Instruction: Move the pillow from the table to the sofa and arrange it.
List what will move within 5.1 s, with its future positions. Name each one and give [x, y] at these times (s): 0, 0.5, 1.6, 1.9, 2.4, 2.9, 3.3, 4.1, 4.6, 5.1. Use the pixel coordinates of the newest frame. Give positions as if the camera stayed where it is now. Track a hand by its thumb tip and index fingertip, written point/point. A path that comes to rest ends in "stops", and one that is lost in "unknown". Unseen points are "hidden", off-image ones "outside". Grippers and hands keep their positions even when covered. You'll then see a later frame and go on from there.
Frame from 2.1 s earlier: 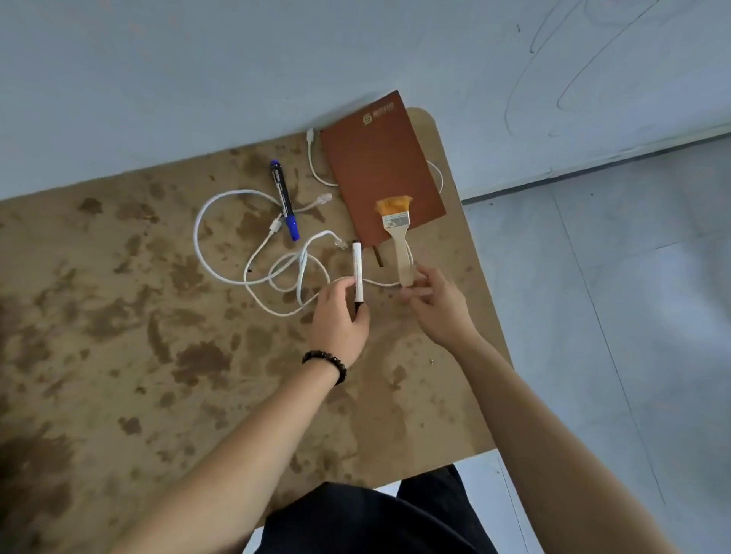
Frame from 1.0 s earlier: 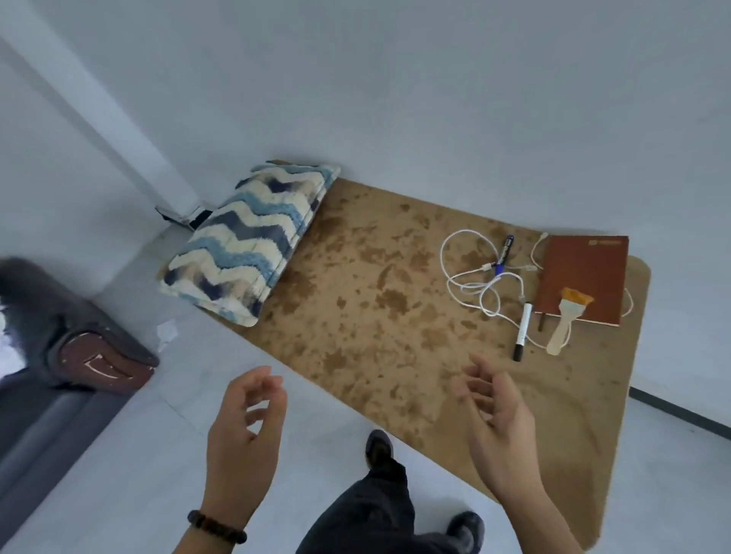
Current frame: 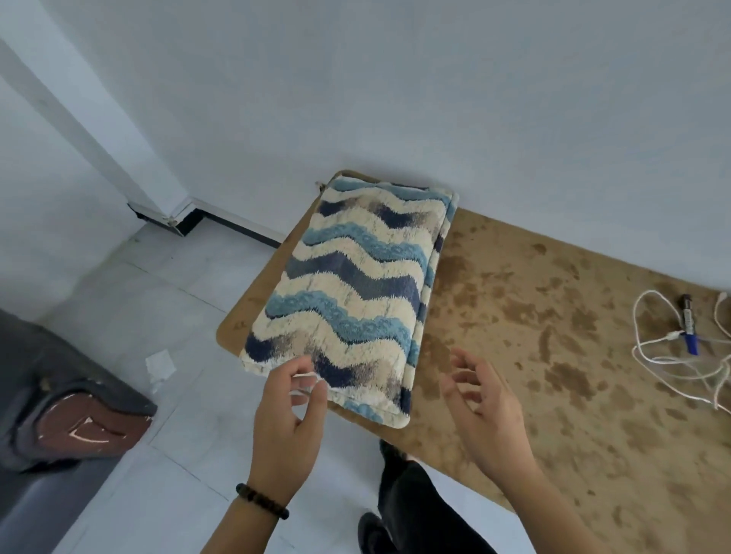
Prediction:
zigzag pillow with grey back: [354, 286] [362, 290] [124, 351] outside outside outside outside outside outside outside
left hand: [321, 379]/[316, 359] [320, 248]/[304, 234] outside outside unknown
right hand: [443, 378]/[449, 352] [396, 257]/[431, 251] [118, 309]/[134, 300] outside outside outside outside outside outside outside

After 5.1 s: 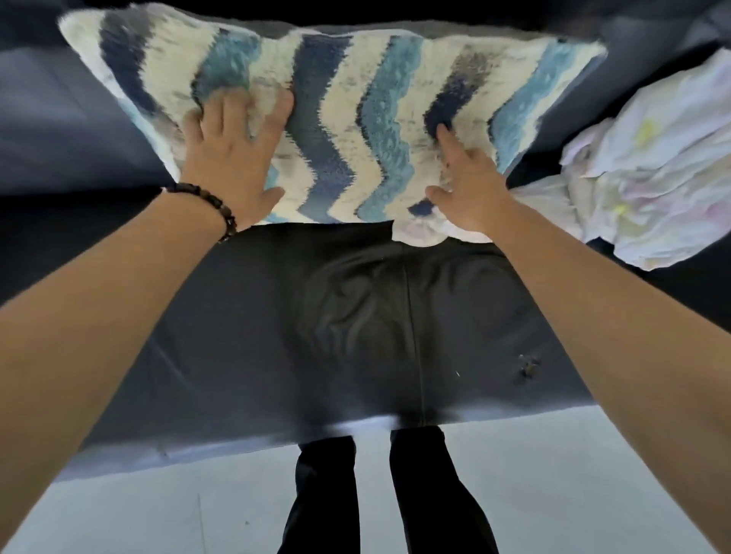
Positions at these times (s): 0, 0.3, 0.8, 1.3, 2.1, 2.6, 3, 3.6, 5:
zigzag pillow with grey back: [337, 126] [340, 127] [331, 137] [364, 141] [386, 156] stops
left hand: [278, 190]/[280, 97] [292, 141]/[273, 57] [277, 152]/[263, 93] [317, 154]/[303, 110] unknown
right hand: [428, 187]/[442, 128] [441, 163]/[477, 86] [428, 156]/[440, 89] [471, 145]/[485, 91] unknown

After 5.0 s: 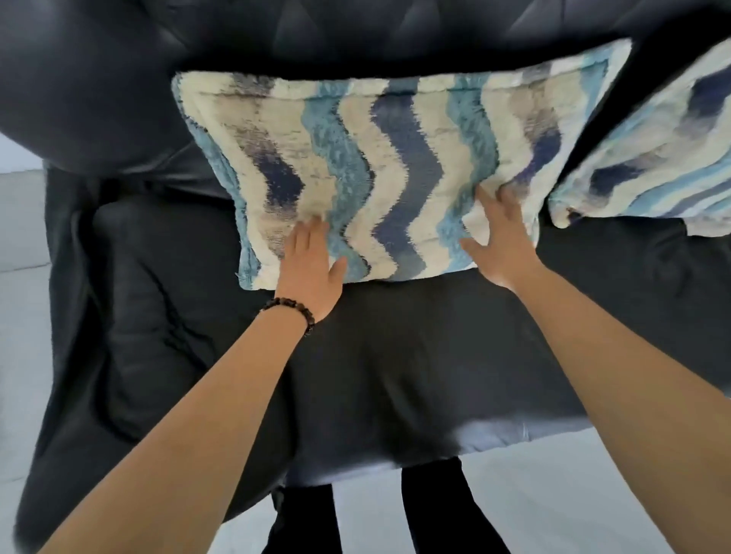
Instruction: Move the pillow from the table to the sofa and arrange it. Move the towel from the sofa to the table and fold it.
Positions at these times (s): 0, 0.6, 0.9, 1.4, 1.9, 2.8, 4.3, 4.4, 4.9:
zigzag pillow with flanged edge: [394, 177] [398, 194] [401, 166] [395, 182] [381, 183] stops
white towel with pastel stripes: [710, 226] [710, 226] [710, 226] [710, 226] [710, 226] [710, 226] [710, 226] [710, 226] outside
left hand: [340, 256]/[323, 223] [295, 197]/[300, 132] [299, 176]/[298, 100] [327, 210]/[293, 165] unknown
right hand: [462, 237]/[477, 192] [510, 163]/[506, 142] [516, 147]/[521, 121] [485, 189]/[500, 159] unknown

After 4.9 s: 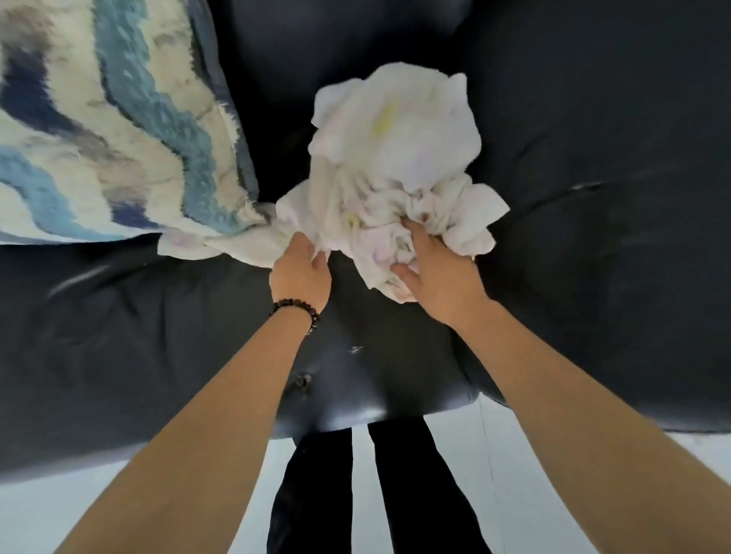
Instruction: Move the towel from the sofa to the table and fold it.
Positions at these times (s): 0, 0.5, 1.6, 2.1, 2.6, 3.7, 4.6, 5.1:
white towel with pastel stripes: [383, 183] [368, 294] [311, 346] hidden hidden hidden outside outside
left hand: [319, 249]/[310, 260] [293, 300]/[297, 324] [129, 316]/[171, 318] unknown
right hand: [394, 265]/[410, 220] [450, 276]/[480, 284] [375, 344]/[408, 323] unknown

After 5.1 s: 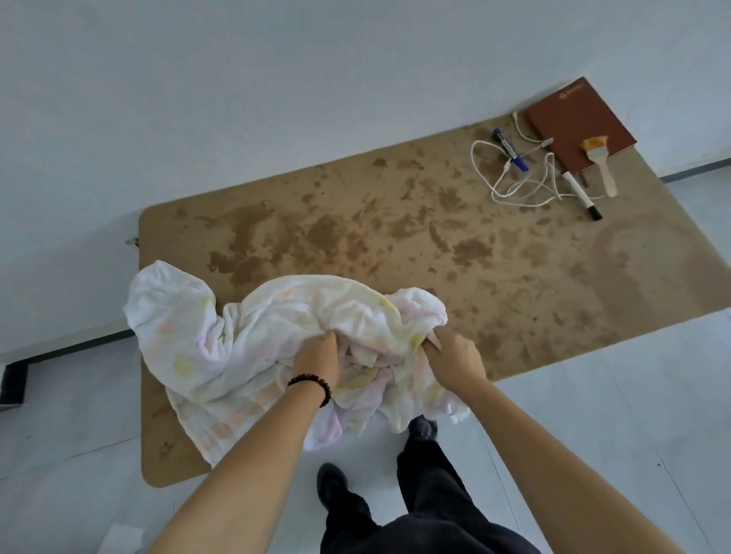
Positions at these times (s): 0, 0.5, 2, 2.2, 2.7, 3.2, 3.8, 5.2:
white towel with pastel stripes: [291, 348] [320, 383] [337, 368] [351, 376] [273, 408] outside hidden [327, 240]
left hand: [332, 343]/[332, 337] [363, 317]/[342, 284] [351, 329]/[357, 318] [281, 286]/[280, 294] outside outside unknown
right hand: [430, 337]/[440, 354] [514, 260]/[492, 238] [464, 305]/[454, 305] [514, 250]/[494, 240] outside unknown

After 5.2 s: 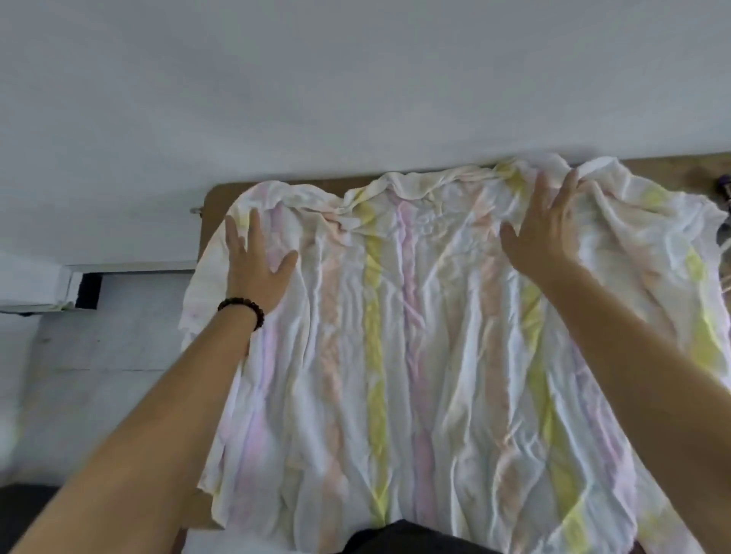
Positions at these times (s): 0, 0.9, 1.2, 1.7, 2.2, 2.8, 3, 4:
white towel with pastel stripes: [440, 354] [350, 449] [367, 417] [354, 375] [227, 351] [154, 351] [88, 345] [106, 356]
left hand: [298, 255]/[254, 216] [142, 447]/[129, 399] [167, 402]/[166, 356] [208, 357]/[223, 331] [110, 217]/[125, 217] [21, 153]/[59, 157] outside/[5, 112] outside
right hand: [501, 224]/[541, 180] [186, 538]/[218, 494] [161, 490]/[223, 461] [206, 480]/[234, 457] [58, 492]/[71, 493] outside outside outside

